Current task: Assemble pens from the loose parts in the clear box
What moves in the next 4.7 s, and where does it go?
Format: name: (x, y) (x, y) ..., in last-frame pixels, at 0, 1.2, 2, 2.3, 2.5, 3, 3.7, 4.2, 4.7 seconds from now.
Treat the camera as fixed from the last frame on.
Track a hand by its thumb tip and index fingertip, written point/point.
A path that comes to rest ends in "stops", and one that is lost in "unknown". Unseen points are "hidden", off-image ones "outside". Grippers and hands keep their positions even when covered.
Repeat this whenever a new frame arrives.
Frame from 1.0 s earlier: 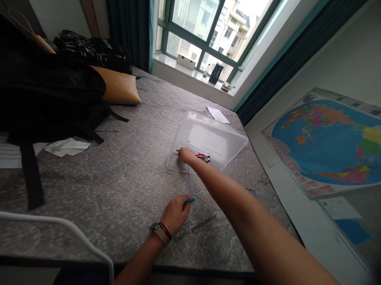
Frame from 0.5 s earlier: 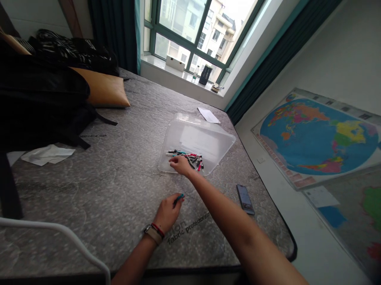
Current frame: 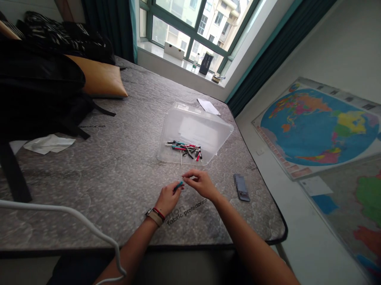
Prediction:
thin ink refill: (181, 159) (181, 159) (181, 159) (181, 159) (181, 159) (181, 159) (184, 169) (187, 179) (184, 182)
right hand: (185, 180)/(183, 178) (197, 151)/(195, 150) (192, 145)/(191, 146) (191, 162)/(189, 161) (188, 180)/(184, 177) (184, 188)/(182, 176) (181, 162)/(180, 163) (194, 173)/(195, 172) (186, 179)/(185, 179)

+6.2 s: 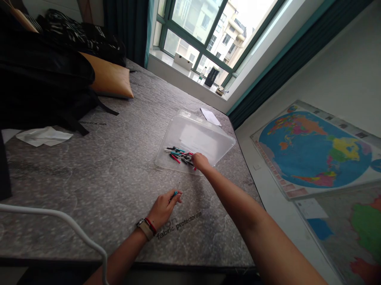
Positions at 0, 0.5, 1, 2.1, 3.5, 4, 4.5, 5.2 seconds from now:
right hand: (195, 161)/(193, 162) (193, 162)/(193, 163) (191, 159)/(191, 161) (184, 180)/(183, 181) (184, 181)/(184, 182) (182, 183)/(183, 183) (185, 183)/(186, 183) (182, 183)/(182, 183)

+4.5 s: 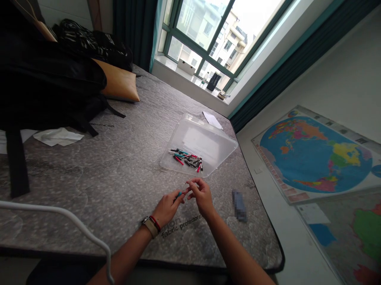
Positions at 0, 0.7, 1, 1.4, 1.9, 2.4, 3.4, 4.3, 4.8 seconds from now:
blue pen barrel: (179, 195) (178, 196) (178, 196) (178, 196) (178, 196) (177, 195) (179, 196) (181, 200) (182, 207)
left hand: (185, 195)/(186, 201) (184, 196)/(187, 198) (183, 195)/(185, 201) (184, 195)/(185, 201) (184, 195)/(187, 198) (183, 194)/(185, 198) (184, 197)/(185, 201) (185, 200)/(185, 201) (189, 214)/(192, 211)
right hand: (190, 183)/(190, 184) (187, 184)/(187, 184) (185, 185)/(185, 186) (183, 190)/(183, 190) (190, 167)/(190, 166) (189, 163)/(188, 163) (188, 189)/(187, 189) (184, 190)/(190, 198) (191, 211)/(189, 202)

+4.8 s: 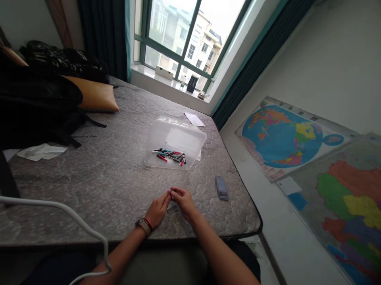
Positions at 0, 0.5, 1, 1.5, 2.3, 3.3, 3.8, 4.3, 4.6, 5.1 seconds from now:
blue pen barrel: (166, 193) (168, 199) (170, 205) (172, 208) (172, 207) (171, 207) (171, 207) (172, 209) (170, 211) (152, 190)
black pen end piece: hidden hidden (179, 199) (181, 202) (175, 203) (179, 203) (178, 203) (179, 204) (179, 203) (156, 189)
left hand: (171, 197)/(175, 195) (171, 201)/(173, 200) (167, 206)/(169, 203) (170, 209)/(171, 203) (170, 209)/(172, 206) (171, 210)/(171, 206) (170, 209)/(171, 204) (171, 210)/(171, 206) (173, 211)/(176, 207) (158, 193)/(159, 183)
right hand: (172, 193)/(171, 189) (178, 197)/(174, 193) (177, 200)/(175, 201) (180, 204)/(177, 203) (181, 208)/(176, 200) (177, 207)/(176, 205) (177, 208)/(176, 206) (178, 206)/(177, 204) (179, 203)/(177, 203) (176, 203)/(176, 208)

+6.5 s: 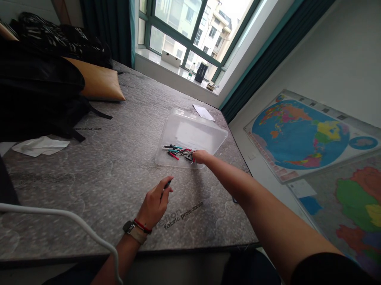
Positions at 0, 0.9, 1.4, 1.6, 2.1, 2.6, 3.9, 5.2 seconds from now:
blue pen barrel: (165, 188) (173, 190) (173, 190) (172, 190) (172, 190) (173, 191) (171, 189) (178, 197)
black pen end piece: (168, 183) (178, 184) (177, 184) (175, 184) (176, 184) (177, 185) (178, 185) (185, 193)
small pen tip: hidden hidden hidden hidden hidden hidden (185, 181) (191, 191)
left hand: (169, 190)/(172, 178) (174, 192)/(180, 182) (174, 192)/(179, 182) (174, 191)/(178, 181) (175, 192)/(179, 182) (176, 191)/(179, 182) (176, 189)/(178, 185) (184, 197)/(187, 193)
right hand: (195, 160)/(193, 158) (179, 153)/(173, 150) (178, 152)/(176, 151) (174, 150)/(170, 148) (194, 154)/(191, 151) (197, 153)/(196, 151) (187, 179)/(186, 178) (194, 192)/(191, 191)

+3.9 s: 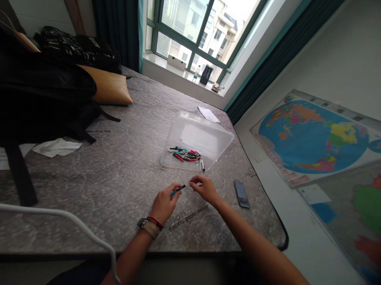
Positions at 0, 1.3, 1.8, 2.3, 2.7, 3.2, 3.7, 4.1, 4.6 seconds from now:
blue pen barrel: (176, 191) (183, 199) (183, 197) (190, 204) (187, 206) stops
black pen end piece: (183, 187) (190, 196) (190, 194) hidden hidden hidden hidden hidden hidden
small pen tip: (190, 183) (196, 193) (194, 193) hidden hidden hidden hidden hidden hidden
left hand: (181, 191)/(183, 187) (188, 199)/(192, 195) (188, 200)/(191, 195) (187, 208)/(192, 206) (188, 210)/(190, 206) (187, 209)/(187, 206) (186, 210)/(189, 206) (186, 210)/(190, 205) (187, 212)/(190, 211)
right hand: (191, 181)/(191, 180) (199, 195)/(196, 193) (196, 195)/(194, 192) (195, 198)/(195, 213) (194, 202)/(193, 212) (193, 203)/(192, 212) (191, 204)/(190, 208) stops

